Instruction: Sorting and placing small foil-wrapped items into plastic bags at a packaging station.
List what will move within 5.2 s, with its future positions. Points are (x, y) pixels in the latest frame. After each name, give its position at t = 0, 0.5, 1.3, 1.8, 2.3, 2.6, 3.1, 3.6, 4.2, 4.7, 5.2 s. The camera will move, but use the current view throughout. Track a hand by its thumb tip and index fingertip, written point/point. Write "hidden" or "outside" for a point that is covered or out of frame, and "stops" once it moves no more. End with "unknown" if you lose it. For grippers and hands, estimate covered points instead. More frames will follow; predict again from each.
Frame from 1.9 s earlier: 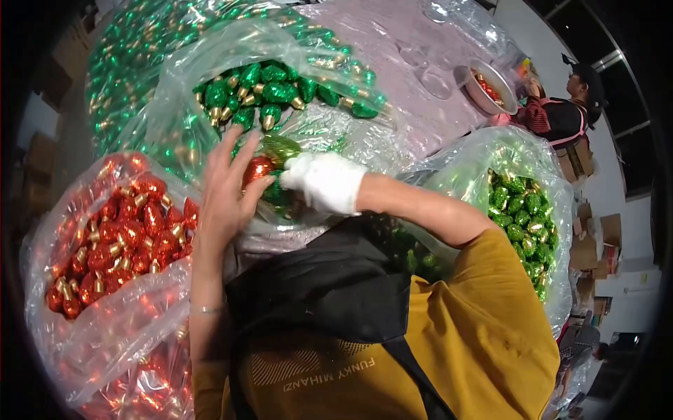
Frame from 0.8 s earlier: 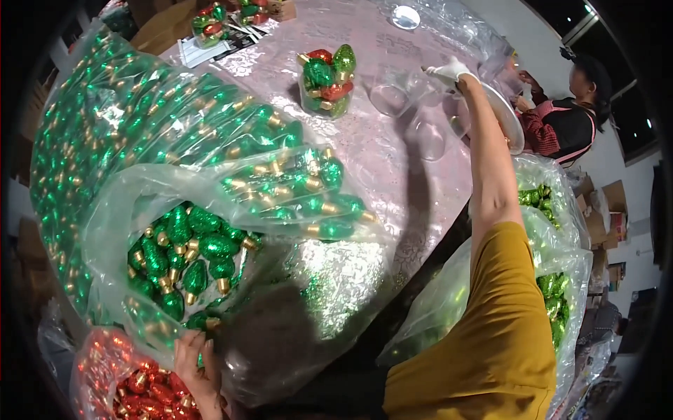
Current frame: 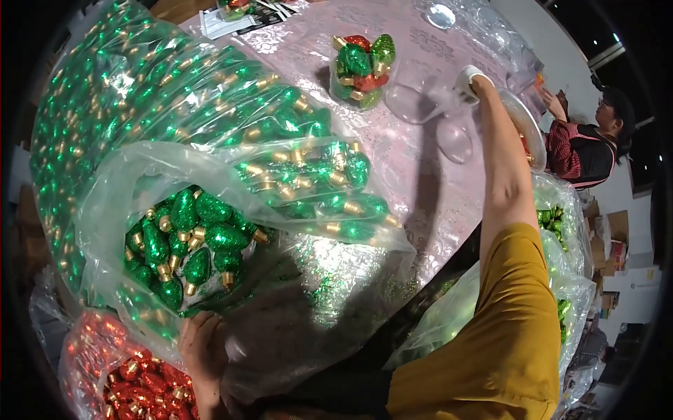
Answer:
clear plastic tub: (442, 92) (352, 314) (265, 368) (270, 352) (270, 352) (270, 352) (270, 352) (270, 352) (273, 355) (269, 370) (265, 370)
red glitter bulb ornament: hidden hidden hidden (143, 367) (194, 293) (198, 324) (215, 394) (236, 381) (252, 364) (249, 368) (247, 366)
dark green glitter bulb ornament: hidden hidden hidden hidden hidden hidden (224, 411) (252, 393) (273, 389) (265, 367) hidden
lime green glitter bulb ornament: hidden hidden hidden hidden hidden hidden (307, 402) (281, 387) hidden hidden hidden
left hand: (220, 325)/(216, 318) outside (256, 393)/(258, 386) (137, 357)/(128, 359) (196, 310)/(185, 293) (211, 284)/(208, 269) (234, 418)/(189, 398) (260, 397)/(238, 391) (253, 389)/(248, 382) (256, 399)/(254, 392) (253, 396)/(253, 389)
right hand: (450, 85)/(456, 91) (398, 310)/(398, 295) (428, 162)/(442, 163) (419, 407)/(415, 394) (558, 288)/(556, 287) (511, 326)/(516, 319) outside/(304, 371) (285, 386)/(279, 373) (274, 390)/(271, 375) (282, 374)/(274, 361) (257, 351)/(256, 340)

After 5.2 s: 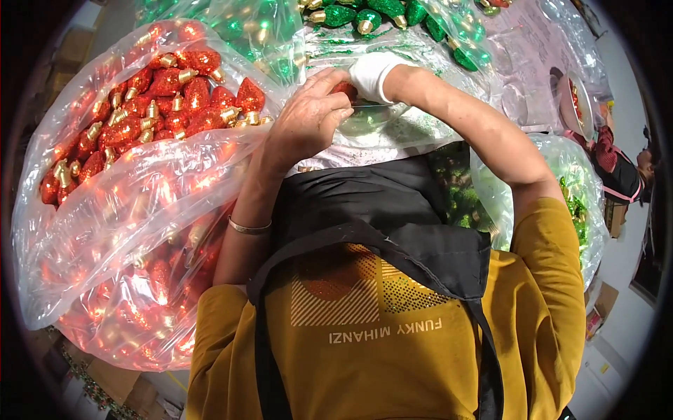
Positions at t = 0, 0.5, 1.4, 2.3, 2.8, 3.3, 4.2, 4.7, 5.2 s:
clear plastic tub: (360, 105) (360, 101) (386, 96) (351, 94) (351, 94) (351, 94) (351, 94) (376, 100) (363, 99)
red glitter bulb ornament: (345, 91) (347, 94) (350, 77) (350, 77) (350, 77) hidden hidden hidden hidden
lime green glitter bulb ornament: hidden hidden (562, 227) (523, 95) (490, 71) (456, 51) (441, 74) (431, 62) (410, 61)
red glitter bulb ornament: hidden hidden hidden (254, 103) (254, 78) (361, 57) (339, 108) (361, 118) (367, 123)
dark green glitter bulb ornament: hidden hidden hidden hidden (363, 17) (427, 11) (374, 80) (386, 85) (357, 74)
left hand: (342, 113)/(345, 108) (341, 116)/(346, 108) (350, 100)/(366, 84) (240, 87)/(236, 85) (257, 92)/(245, 69) (366, 82)/(360, 42) (333, 92)/(348, 85) (359, 119)/(348, 107) (347, 139)/(349, 126)
right hand: (360, 87)/(360, 82) (353, 88)/(345, 82) (561, 235)/(563, 235) (515, 74)/(511, 64) (364, 26)/(361, 19) (443, 23)/(437, 23) (403, 53)/(394, 53) (387, 65)/(394, 60) (362, 54)/(367, 51)

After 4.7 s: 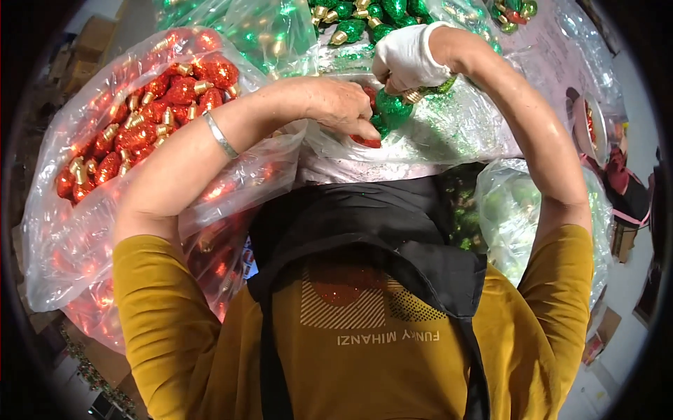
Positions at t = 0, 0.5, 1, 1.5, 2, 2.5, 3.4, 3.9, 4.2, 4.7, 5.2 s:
clear plastic tub: (379, 124) (367, 122) (363, 119) (349, 109) (345, 107) (348, 101) (344, 94) (354, 96) (344, 109) stops
lime green glitter bulb ornament: (440, 84) (419, 82) (397, 80) (376, 80) (363, 79) (355, 76) (359, 78) (362, 79) (362, 79) (362, 79) hidden
red glitter bulb ornament: (367, 138) (373, 143) (371, 138) hidden hidden hidden hidden (352, 117) stops
dark green glitter bulb ornament: (393, 106) (364, 94) (333, 85) stops
red glitter bulb ornament: hidden hidden hidden hidden hidden hidden hidden hidden hidden (219, 105) (369, 78)
lime green glitter bulb ornament: hidden hidden hidden hidden hidden hidden hidden hidden hidden (472, 81) (396, 128)
left hand: (366, 138)/(356, 125) (353, 158)/(356, 143) (347, 150)/(361, 138) (359, 149)/(353, 125) (364, 129)/(346, 114) (353, 132)/(348, 112) (351, 118)/(354, 105) (340, 120)/(357, 94) (246, 13)/outside (225, 110)/(214, 103) (361, 88)/(372, 56)
right hand: (395, 85)/(403, 79) (370, 74)/(375, 70) (372, 79)/(373, 73) (352, 45)/(356, 50) (358, 67)/(369, 59) (367, 73)/(359, 54) (355, 111)/(351, 101) (572, 210)/(573, 203) (607, 261)/(610, 252) (471, 100)/(459, 67) (399, 140)/(383, 113)

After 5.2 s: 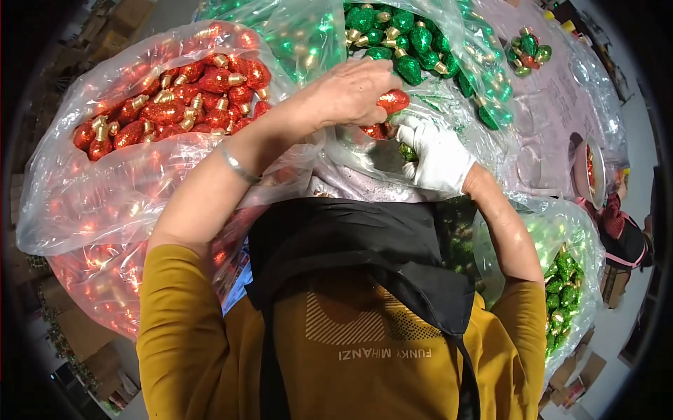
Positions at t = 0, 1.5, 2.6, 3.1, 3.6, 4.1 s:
clear plastic tub: (379, 131) (379, 131) (379, 131) (379, 131) (363, 127) (380, 124)
red glitter bulb ornament: (391, 102) (376, 94) (361, 97) (369, 89) (372, 94) (373, 94)
lime green glitter bulb ornament: (408, 151) (401, 103) (378, 101) (373, 112) (359, 125) (364, 136)
left hand: (383, 110)/(397, 83) (372, 103)/(372, 78) (369, 95)/(377, 83) (365, 94)/(376, 81) (364, 90)/(373, 83) (365, 119)/(369, 104)
right hand: (409, 162)/(399, 136) (401, 80)/(409, 70) (382, 85)/(388, 77) (378, 87)/(383, 78) (357, 122)/(359, 108) (394, 103)/(397, 98)

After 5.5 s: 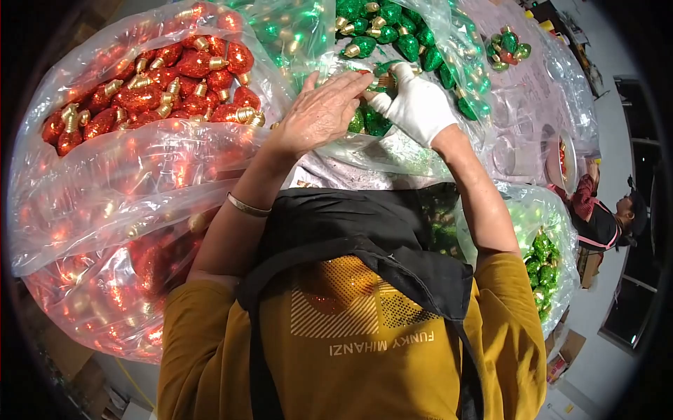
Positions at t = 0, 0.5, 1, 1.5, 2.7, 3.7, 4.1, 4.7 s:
clear plastic tub: (368, 110) (365, 108) (459, 99) (516, 49) (520, 41) stops
clear plastic tub: hidden hidden (506, 107) (506, 107) (405, 136) (387, 127) stops
red glitter bulb ornament: (363, 76) (359, 76) (452, 65) (523, 40) hidden hidden hidden hidden
dark green glitter bulb ornament: (387, 76) (371, 94) (473, 91) hidden hidden hidden hidden hidden
red glitter bulb ornament: hidden hidden hidden hidden hidden (274, 12) (416, 119) (363, 133)
lime green glitter bulb ornament: hidden hidden hidden hidden hidden hidden (534, 249) (439, 187)
left hand: (355, 101)/(368, 75) (349, 97)/(370, 81) (347, 74)/(351, 55) (343, 109)/(345, 91) (314, 101)/(314, 82) (298, 35)/(281, 1) (415, 127)/(426, 102) (377, 123)/(381, 108)
right hand: (370, 95)/(391, 74) (374, 114)/(386, 101) (479, 119)/(478, 113) (517, 56)/(518, 56) (451, 138)/(451, 137) (504, 250)/(504, 249) (528, 253)/(531, 247) (495, 165)/(497, 163)

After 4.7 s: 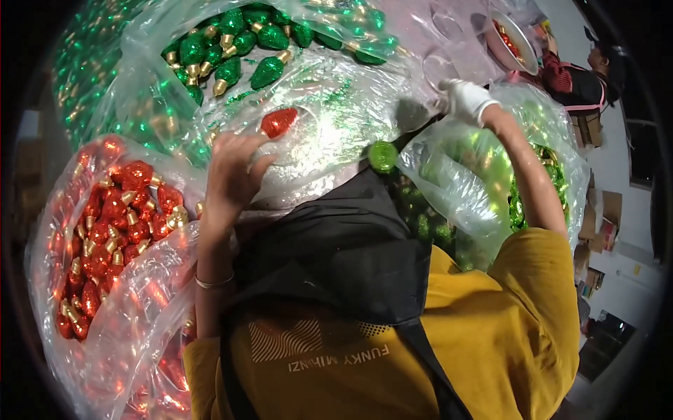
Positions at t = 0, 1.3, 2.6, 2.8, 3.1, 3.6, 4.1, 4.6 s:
clear plastic tub: (286, 134) (269, 144) (277, 156) (275, 156) (276, 159) (277, 161) (271, 169) (271, 166)
lime green glitter bulb ornament: (383, 156) (289, 43) (266, 136) (266, 140) (270, 143) (272, 134) (262, 163) (262, 160)
dark green glitter bulb ornament: hidden (268, 38) (294, 151) (296, 151) (296, 152) (296, 152) hidden hidden
left hand: (272, 153)/(266, 137) (246, 171)/(251, 163) (266, 187)/(256, 184) (267, 189)/(256, 184) (264, 191)/(255, 186) (267, 188)/(256, 186) stops
right hand: (428, 101)/(433, 94) (293, 55)/(284, 41) (284, 147)/(281, 126) (282, 143)/(274, 130) (287, 141)/(280, 134) (281, 141)/(274, 131) (286, 158)/(268, 150) (288, 159)/(271, 145)

